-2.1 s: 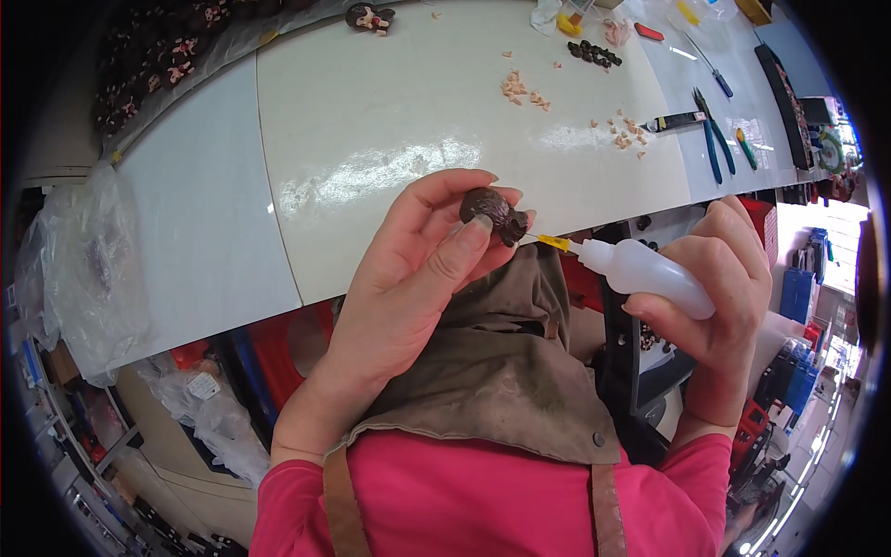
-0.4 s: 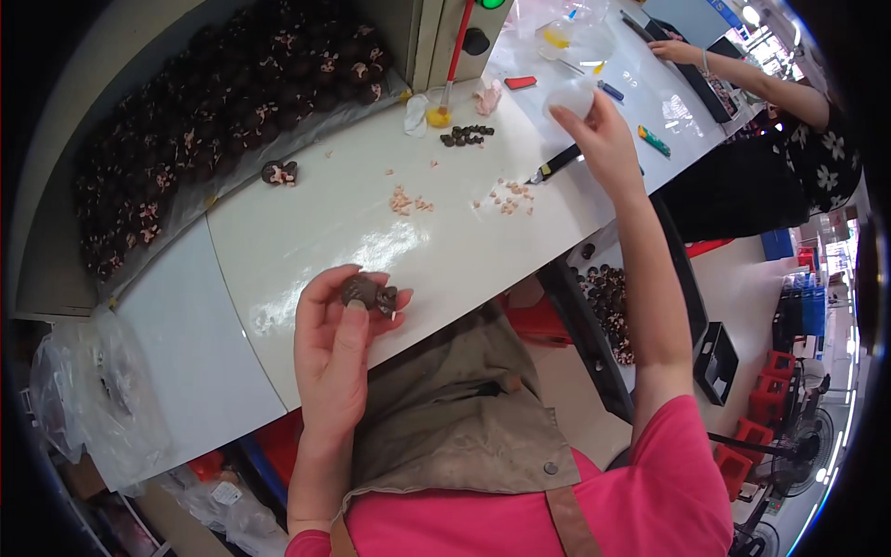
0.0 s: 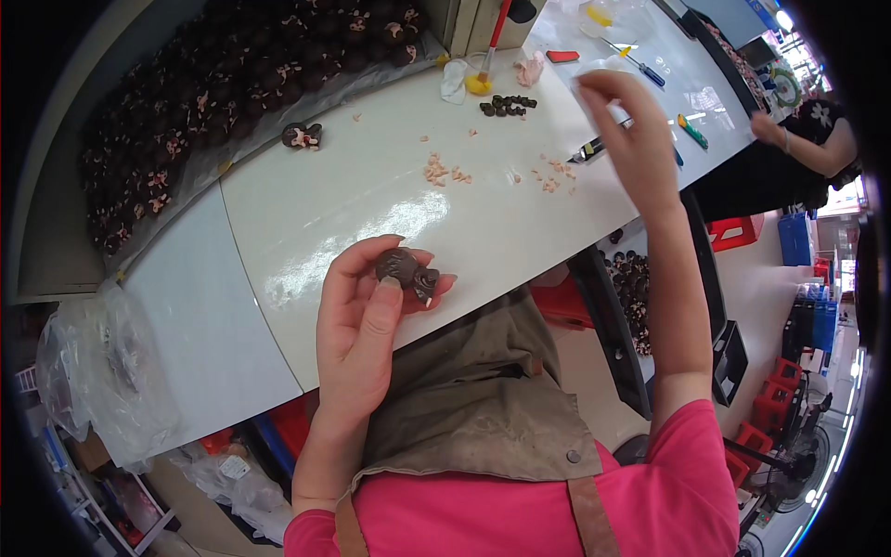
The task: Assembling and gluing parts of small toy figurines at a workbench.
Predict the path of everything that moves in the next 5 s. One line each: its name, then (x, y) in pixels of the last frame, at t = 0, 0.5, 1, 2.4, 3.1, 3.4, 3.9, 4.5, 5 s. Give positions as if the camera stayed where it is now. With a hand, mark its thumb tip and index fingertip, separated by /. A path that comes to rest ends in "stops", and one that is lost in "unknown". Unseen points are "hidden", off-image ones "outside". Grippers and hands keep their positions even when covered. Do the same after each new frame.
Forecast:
brown monkey figurine: (406, 273) (409, 275) (407, 279) (393, 309) (401, 305) (402, 300) (385, 295) (404, 278) (395, 283)
left hand: (382, 280)/(390, 237) (387, 281)/(394, 239) (381, 284)/(397, 242) (367, 295)/(408, 265) (367, 293)/(405, 265) (369, 286)/(408, 259) (352, 275)/(396, 254) (392, 302)/(379, 247) (399, 308)/(381, 258)
right hand: (586, 93)/(590, 78) (496, 104)/(488, 94) (513, 170)/(500, 155) (432, 317)/(394, 314) (442, 309)/(387, 305) (430, 323)/(388, 298) (405, 326)/(376, 298) (429, 303)/(423, 250) (433, 302)/(412, 257)

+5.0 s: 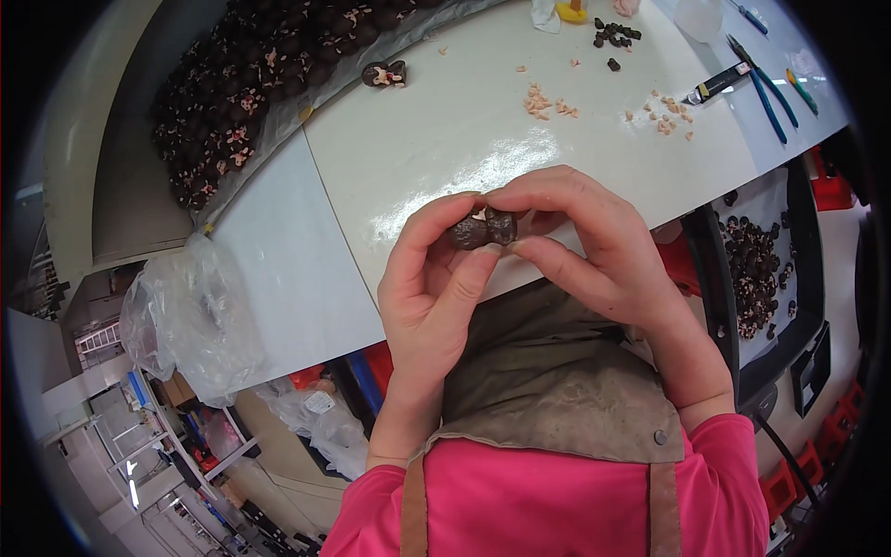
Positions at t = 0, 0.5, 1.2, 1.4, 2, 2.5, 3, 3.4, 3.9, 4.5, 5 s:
brown monkey figurine: (483, 228) (486, 234) (482, 237) (475, 227) (479, 228) (480, 223) (485, 231) (481, 232) (478, 225) (495, 250) (580, 331)
left hand: (487, 257)/(467, 200) (493, 263)/(471, 207) (488, 261)/(470, 205) (479, 247)/(460, 180) (482, 240)/(463, 164) (467, 232)/(466, 181) (471, 239)/(476, 187) (459, 231)/(470, 188) (454, 226)/(469, 173) (477, 260)/(481, 194) (566, 345)/(580, 290)
right hand: (527, 252)/(502, 199) (528, 247)/(506, 205) (525, 251)/(506, 216) (525, 248)/(502, 216) (531, 244)/(518, 225) (526, 247)/(523, 233) (527, 246)/(521, 227) (520, 250)/(521, 230) (512, 255)/(514, 231) (533, 274)/(535, 255) (595, 356)/(608, 338)

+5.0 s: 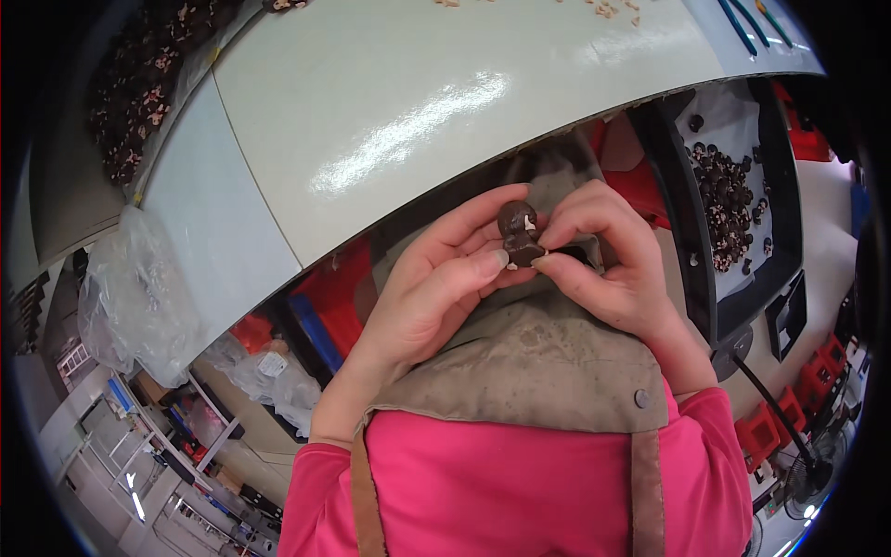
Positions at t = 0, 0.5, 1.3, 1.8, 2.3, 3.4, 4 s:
left hand: (498, 247)/(516, 186) (497, 250)/(512, 189) (496, 248)/(508, 188) (491, 248)/(505, 187) (495, 249)/(508, 184) (484, 216)/(497, 177) (487, 204)/(500, 168)
right hand: (543, 265)/(556, 240) (542, 261)/(552, 237) (541, 258)/(549, 237) (533, 260)/(545, 235) (534, 258)/(546, 237) (514, 264)/(530, 201) (514, 260)/(511, 187)

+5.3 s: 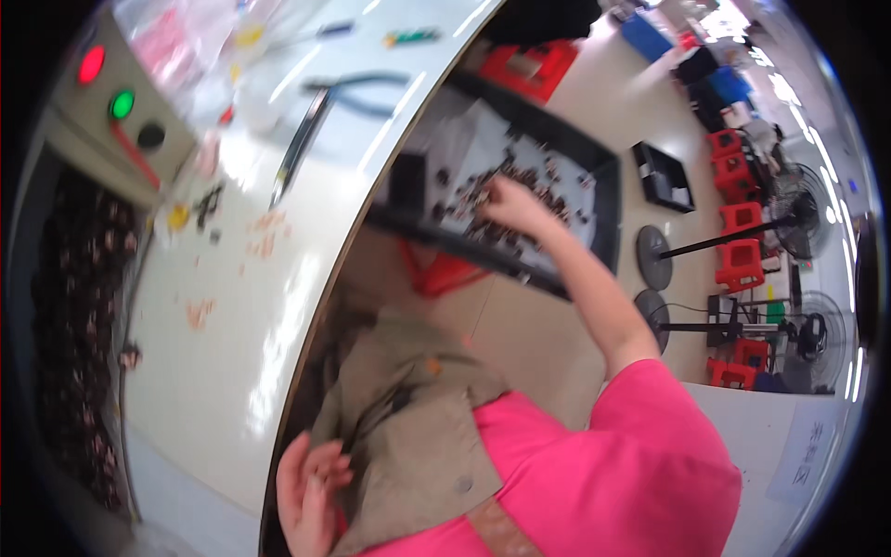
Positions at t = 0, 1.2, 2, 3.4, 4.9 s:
brown monkey figurine: hidden (74, 333) (233, 350) (362, 414) (382, 417)
left hand: (311, 476)/(303, 434) (76, 334)/(61, 323) (235, 376)/(202, 328) (349, 425)/(346, 396) (353, 422)/(339, 391)
right hand: (487, 209)/(493, 191) (268, 387)/(260, 385) (301, 319)/(282, 305) (391, 426)/(364, 393) (399, 459)/(362, 412)

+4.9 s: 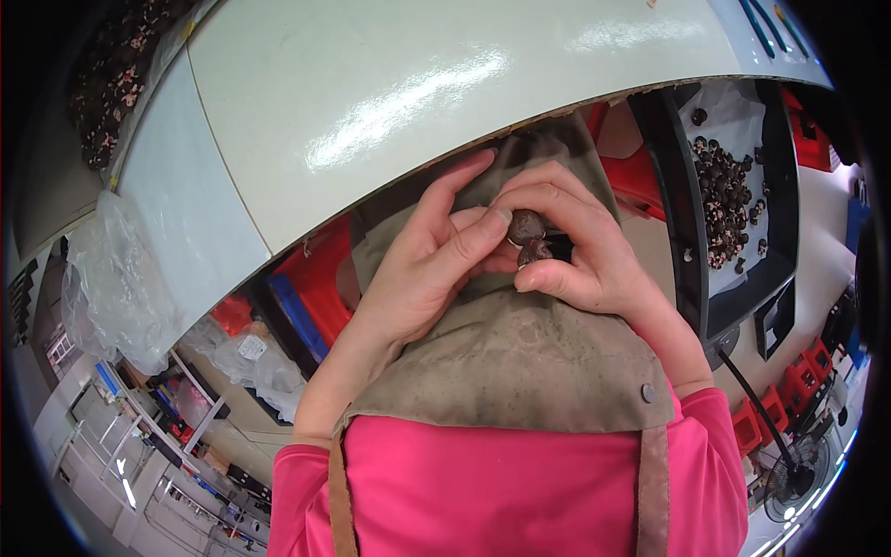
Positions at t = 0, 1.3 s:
brown monkey figurine: (528, 237) (510, 228)
left hand: (495, 210)/(483, 162) (484, 201)/(511, 164)
right hand: (517, 310)/(503, 208) (496, 273)/(505, 193)

